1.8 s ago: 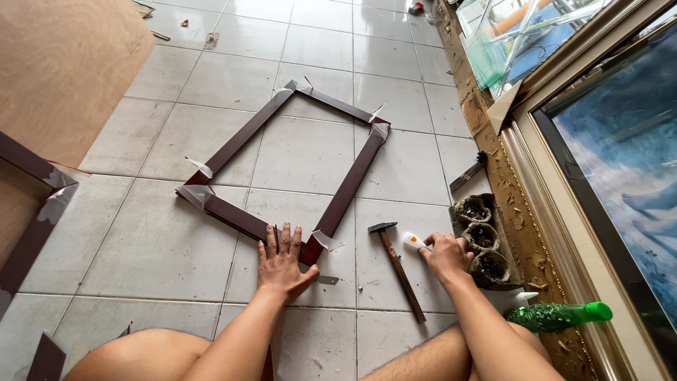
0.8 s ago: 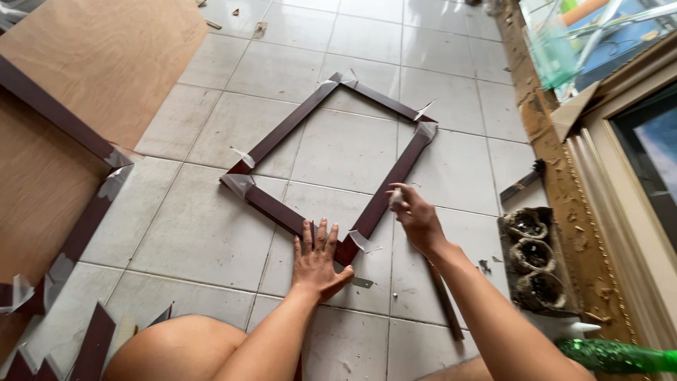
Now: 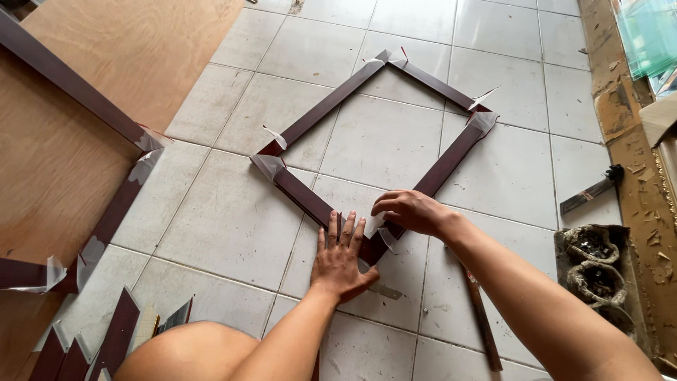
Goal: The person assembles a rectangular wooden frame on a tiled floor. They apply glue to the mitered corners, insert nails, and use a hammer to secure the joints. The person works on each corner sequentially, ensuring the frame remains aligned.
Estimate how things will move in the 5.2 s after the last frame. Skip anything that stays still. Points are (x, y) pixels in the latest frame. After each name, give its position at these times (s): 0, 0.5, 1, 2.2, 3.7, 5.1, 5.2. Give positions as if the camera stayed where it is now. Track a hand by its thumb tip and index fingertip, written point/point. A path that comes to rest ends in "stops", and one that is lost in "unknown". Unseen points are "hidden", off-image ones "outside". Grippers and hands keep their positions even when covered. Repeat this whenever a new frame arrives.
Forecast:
small white glue bottle: (376, 221) (376, 222) (376, 220) (374, 223) (371, 226) (385, 175) (385, 175)
right hand: (382, 218)/(374, 216) (384, 218)/(373, 217) (382, 216)/(376, 211) (382, 212)/(371, 205) (377, 221)/(376, 219) (383, 202)/(393, 214) (382, 203)/(392, 214)

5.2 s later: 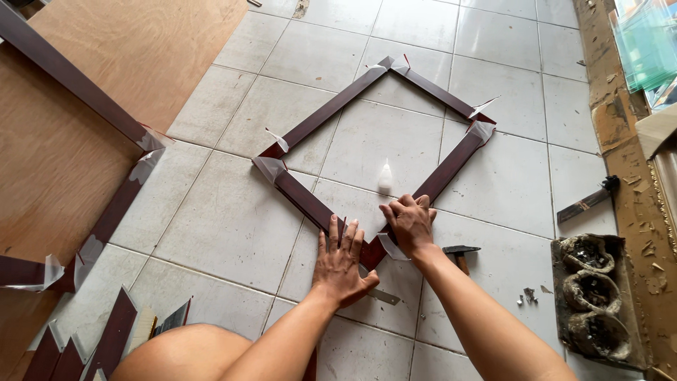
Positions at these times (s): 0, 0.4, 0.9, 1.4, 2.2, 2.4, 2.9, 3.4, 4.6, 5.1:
left hand: (372, 277)/(361, 233) (371, 278)/(364, 234) (371, 275)/(363, 235) (370, 275)/(364, 236) (370, 275)/(365, 236) (371, 274)/(367, 238) (371, 274)/(366, 239) (369, 274)/(365, 241) (348, 250)/(306, 201) (349, 253)/(309, 201)
right hand: (381, 206)/(390, 217) (380, 208)/(390, 219) (379, 206)/(388, 216) (379, 205)/(389, 215) (385, 203)/(393, 208) (394, 207)/(424, 186) (394, 207)/(417, 188) stops

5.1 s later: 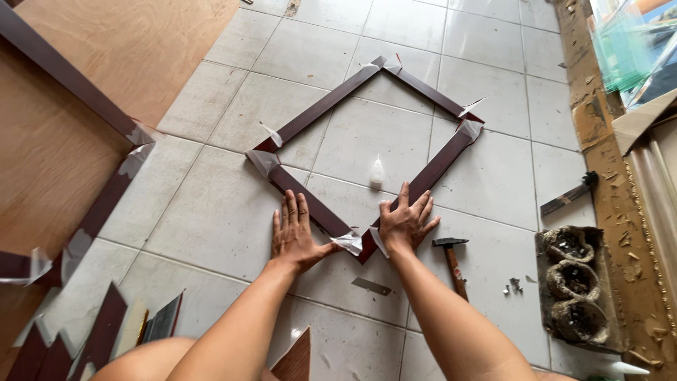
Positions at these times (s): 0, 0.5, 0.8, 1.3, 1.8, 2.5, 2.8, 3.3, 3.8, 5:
small dark maroon wooden frame: (367, 153) (369, 153) (367, 153) (345, 151) (372, 154) (354, 154) (356, 166) (359, 177) (357, 183) (362, 168)
left hand: (342, 245)/(302, 195) (316, 235)/(312, 194) (320, 228)/(315, 196) (316, 236)/(306, 206) (323, 230)/(321, 197) (325, 242)/(318, 213) (334, 261)/(322, 228) (352, 242)/(351, 239) (376, 315)/(368, 306) (354, 281)/(356, 248)
right hand: (387, 204)/(405, 185) (387, 203)/(405, 186) (387, 203)/(405, 185) (380, 200)/(395, 180) (387, 207)/(410, 190) (384, 205)/(402, 183) (389, 215)/(407, 195) (406, 245)/(403, 243) (401, 294)/(396, 289) (394, 290)/(393, 265)

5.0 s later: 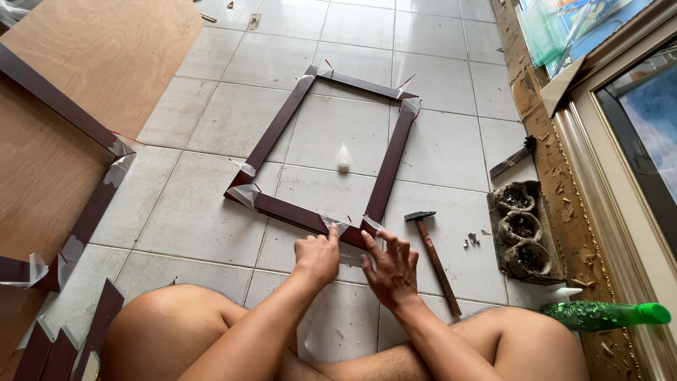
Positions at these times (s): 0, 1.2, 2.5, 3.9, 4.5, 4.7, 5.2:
left hand: (333, 258)/(332, 229) (335, 243)/(344, 222) (348, 249)/(353, 228) (339, 202)/(327, 220) (345, 213)/(335, 223) (338, 202)/(332, 218) (337, 232)/(330, 233)
right hand: (366, 256)/(364, 236) (389, 237)/(395, 228) (384, 242)/(385, 237) stops

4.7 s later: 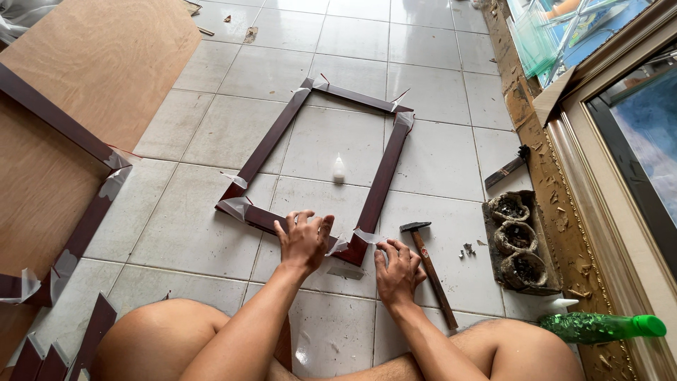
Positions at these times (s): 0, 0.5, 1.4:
left hand: (332, 214)/(327, 229) (332, 242)/(325, 244) (322, 204)/(319, 220)

